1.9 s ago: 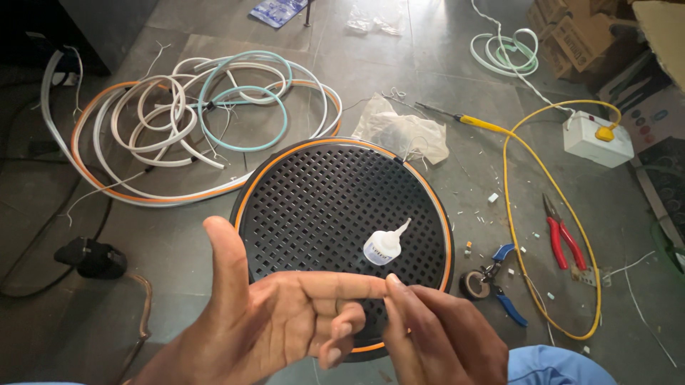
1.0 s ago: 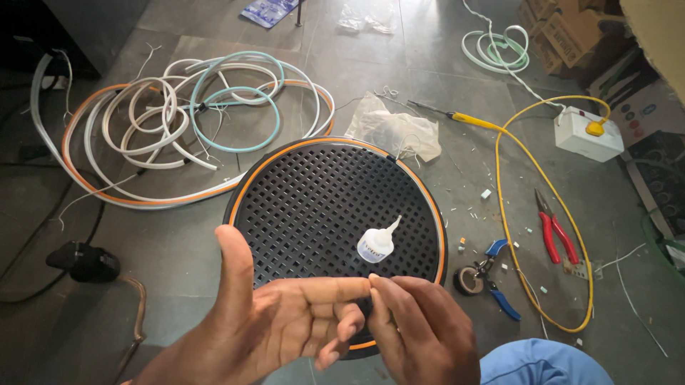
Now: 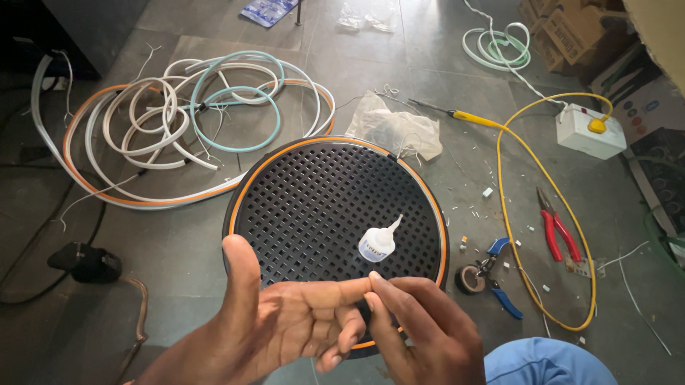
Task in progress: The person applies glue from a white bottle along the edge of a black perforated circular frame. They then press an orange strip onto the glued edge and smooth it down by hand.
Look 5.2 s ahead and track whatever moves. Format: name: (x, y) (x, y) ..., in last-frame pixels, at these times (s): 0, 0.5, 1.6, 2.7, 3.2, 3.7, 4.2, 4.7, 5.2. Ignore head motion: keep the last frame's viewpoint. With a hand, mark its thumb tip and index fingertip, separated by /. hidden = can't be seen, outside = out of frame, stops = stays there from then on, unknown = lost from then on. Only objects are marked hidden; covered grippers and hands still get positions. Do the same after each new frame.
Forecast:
left hand: (225, 245)/(377, 297) (228, 237)/(379, 289) (292, 273)/(378, 284) (336, 328)/(388, 277) (370, 374)/(384, 278) (371, 376)/(383, 278) (363, 359)/(391, 285) (375, 373)/(386, 277) (373, 365)/(374, 265)
right hand: (371, 304)/(375, 280) (380, 297)/(381, 272) (392, 296)/(403, 281) (402, 295)/(396, 284) (395, 291)/(393, 280) (396, 290)/(388, 280) (393, 291)/(389, 284) (397, 284)/(390, 283) (387, 292)/(381, 278)

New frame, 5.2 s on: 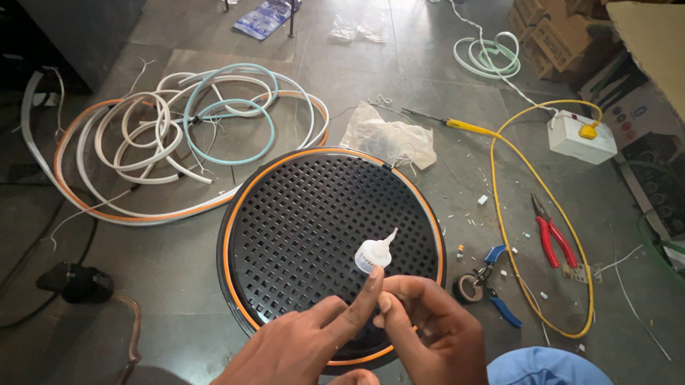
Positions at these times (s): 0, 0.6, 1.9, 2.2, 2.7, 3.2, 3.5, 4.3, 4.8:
left hand: (373, 380)/(373, 277) (354, 363)/(374, 276) outside/(346, 297) (351, 357)/(352, 336) (312, 344)/(344, 342) (328, 362)/(353, 375) outside outside (313, 276)/(309, 348)
right hand: (386, 303)/(380, 289) (382, 303)/(384, 298) (368, 316)/(364, 321) (351, 320)/(349, 320) (348, 364)/(348, 355) (356, 383)/(361, 368) outside outside (328, 334)/(333, 330)

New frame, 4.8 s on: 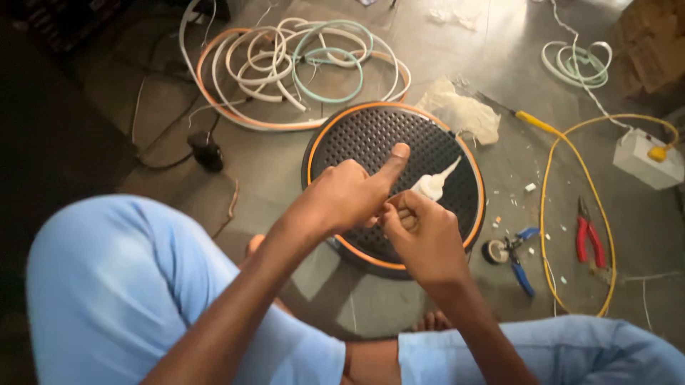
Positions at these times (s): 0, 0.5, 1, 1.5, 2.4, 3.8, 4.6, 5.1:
white glue bottle: (430, 186) (430, 186) (430, 186) (430, 186) (430, 186) (422, 153) (353, 116) (345, 112)
left hand: (398, 152)/(373, 214) (289, 116)/(280, 123) (298, 162)/(287, 156) (297, 172)/(293, 170) (299, 151)/(298, 145) (301, 150)/(298, 149) (296, 150)/(294, 148) (294, 149)/(295, 149)
right hand: (389, 209)/(391, 211) (343, 214)/(342, 199) (331, 214)/(319, 195) (333, 217)/(317, 197) (334, 230)/(325, 207) (413, 155)/(415, 140) (362, 117)/(346, 97) (361, 117)/(336, 95)

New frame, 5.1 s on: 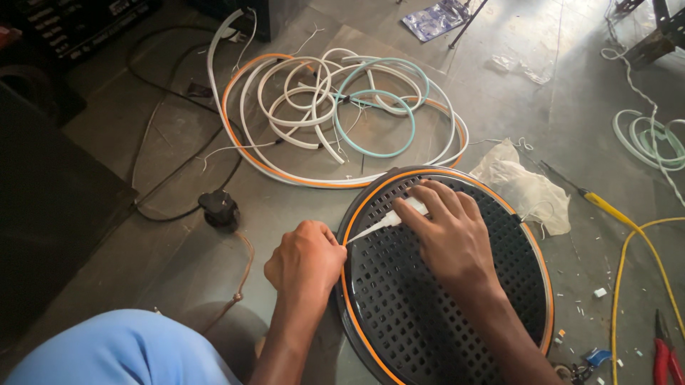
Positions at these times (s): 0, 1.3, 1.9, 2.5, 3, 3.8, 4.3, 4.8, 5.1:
white glue bottle: (402, 214) (454, 227) (501, 279) (496, 292) (449, 309) (434, 307) (444, 305) (515, 288) (573, 289)
left hand: (332, 249)/(334, 247) (336, 250)/(335, 246) (345, 249)/(340, 256) (346, 270)/(338, 264) (339, 293)/(338, 289) (336, 297)/(334, 288) (333, 293)/(332, 281) (335, 292)/(321, 278) (338, 298)/(331, 299)
right hand: (425, 230)/(399, 201) (448, 241)/(455, 213) (487, 296)/(495, 267) (478, 304)/(488, 273) (449, 318)/(444, 292) (443, 320)/(426, 292) (452, 315)/(438, 291) (501, 301)/(508, 277) (561, 284)/(560, 273)

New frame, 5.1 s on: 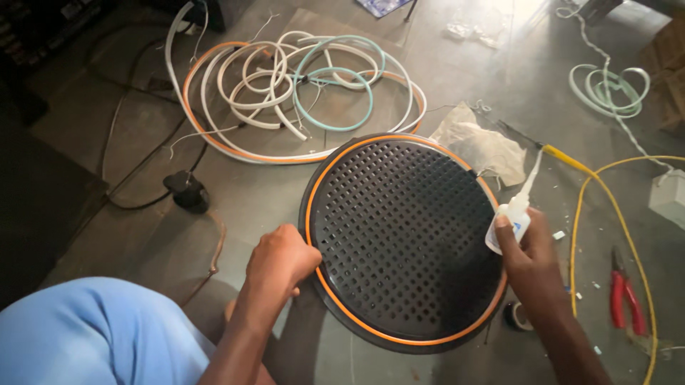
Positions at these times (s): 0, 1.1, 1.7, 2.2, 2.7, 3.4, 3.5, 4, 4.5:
white glue bottle: (511, 222) (489, 252) (521, 231) (417, 233) (362, 228) (346, 223) (347, 223) (410, 232) (442, 233)
black perforated round frame with orange strip: (404, 242) (385, 226) (391, 230) stops
left hand: (300, 256)/(297, 261) (289, 194)/(289, 209) (288, 211)/(280, 218) (279, 229)/(285, 226) (276, 229)/(274, 224) (276, 229)/(274, 226) (277, 228)/(273, 226) (277, 230)/(273, 226) (279, 231)/(279, 228)
right hand: (501, 220)/(503, 211) (492, 242)/(489, 241) (516, 225)/(517, 221) (407, 246)/(422, 217) (374, 236)/(363, 214) (367, 234)/(342, 209) (368, 238)/(344, 211) (404, 246)/(414, 224) (432, 243)/(445, 222)

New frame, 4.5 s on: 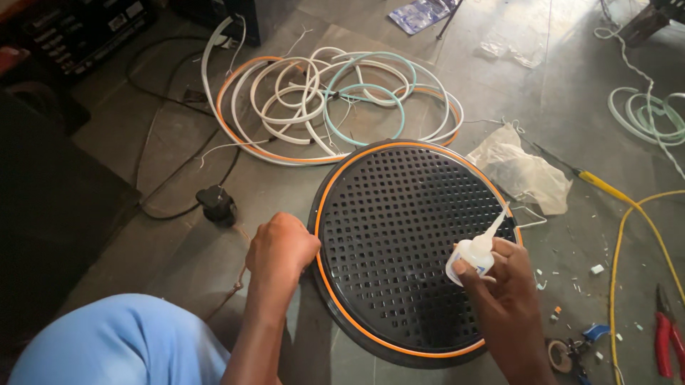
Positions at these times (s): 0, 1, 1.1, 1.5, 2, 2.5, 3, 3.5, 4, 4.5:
white glue bottle: (472, 257) (472, 244) (472, 244) (472, 244) (472, 244) (472, 244) (472, 244) (472, 244) (468, 250) (441, 289)
left hand: (302, 242)/(302, 239) (303, 245)/(305, 238) (304, 243)/(302, 237) (305, 242)/(299, 237) (303, 242)/(296, 237) (303, 244)/(298, 239) (306, 274)/(304, 266) (313, 289)/(316, 298) (325, 291)/(317, 299) (327, 295)/(316, 305)
right hand: (461, 267)/(476, 245) (476, 276)/(512, 271) (446, 284)/(466, 284) (365, 335)/(354, 314) (361, 336)/(347, 317) (364, 337)/(347, 318) (374, 348)/(358, 329) (452, 324)/(444, 321) (473, 260)/(470, 241) (442, 309)/(442, 279)

